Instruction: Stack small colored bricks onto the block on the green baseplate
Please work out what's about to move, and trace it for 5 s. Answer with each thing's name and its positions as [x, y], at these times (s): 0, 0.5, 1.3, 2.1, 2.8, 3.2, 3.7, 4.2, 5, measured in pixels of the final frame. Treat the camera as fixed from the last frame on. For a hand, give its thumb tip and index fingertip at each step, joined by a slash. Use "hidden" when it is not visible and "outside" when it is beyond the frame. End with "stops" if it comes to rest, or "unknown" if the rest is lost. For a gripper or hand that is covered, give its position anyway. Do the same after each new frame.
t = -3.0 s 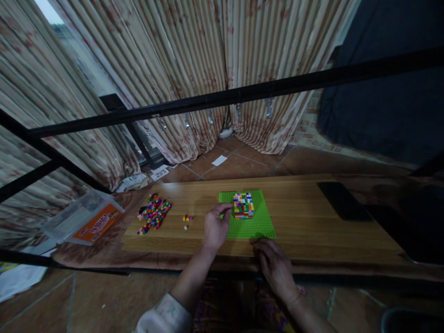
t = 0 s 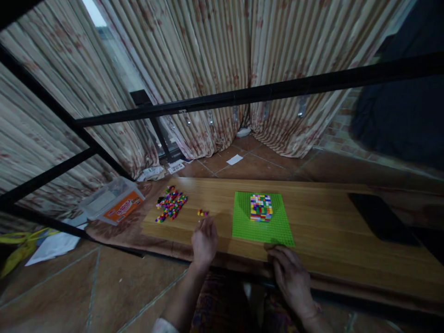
small white brick: [200, 221] hidden hidden [251, 207] hidden hidden hidden hidden hidden
left hand: [212, 224]/[215, 219] [200, 225]/[200, 221] [210, 220]/[215, 217] [249, 209]/[253, 208] [249, 214]/[255, 208] [249, 215]/[254, 210] [205, 222]/[207, 215] [198, 217]/[202, 211] [202, 215]/[204, 214]

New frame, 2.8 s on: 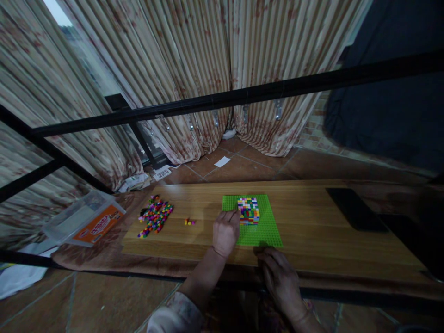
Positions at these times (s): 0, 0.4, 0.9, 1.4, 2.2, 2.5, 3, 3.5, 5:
small red-orange brick: hidden hidden hidden hidden [191, 225] [216, 222] [241, 214] [242, 213] hidden
left hand: [236, 219]/[242, 212] [237, 220]/[242, 215] [192, 232]/[195, 224] [185, 227]/[189, 220] [188, 225]/[191, 223] [215, 225]/[218, 223] [240, 218]/[243, 217] [240, 217]/[245, 215] [184, 235]/[185, 232]

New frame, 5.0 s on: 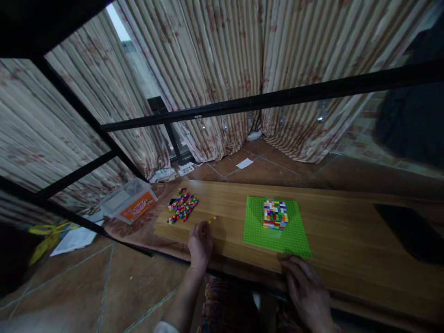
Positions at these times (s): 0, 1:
left hand: [209, 227]/[209, 224] [226, 222]/[230, 222]

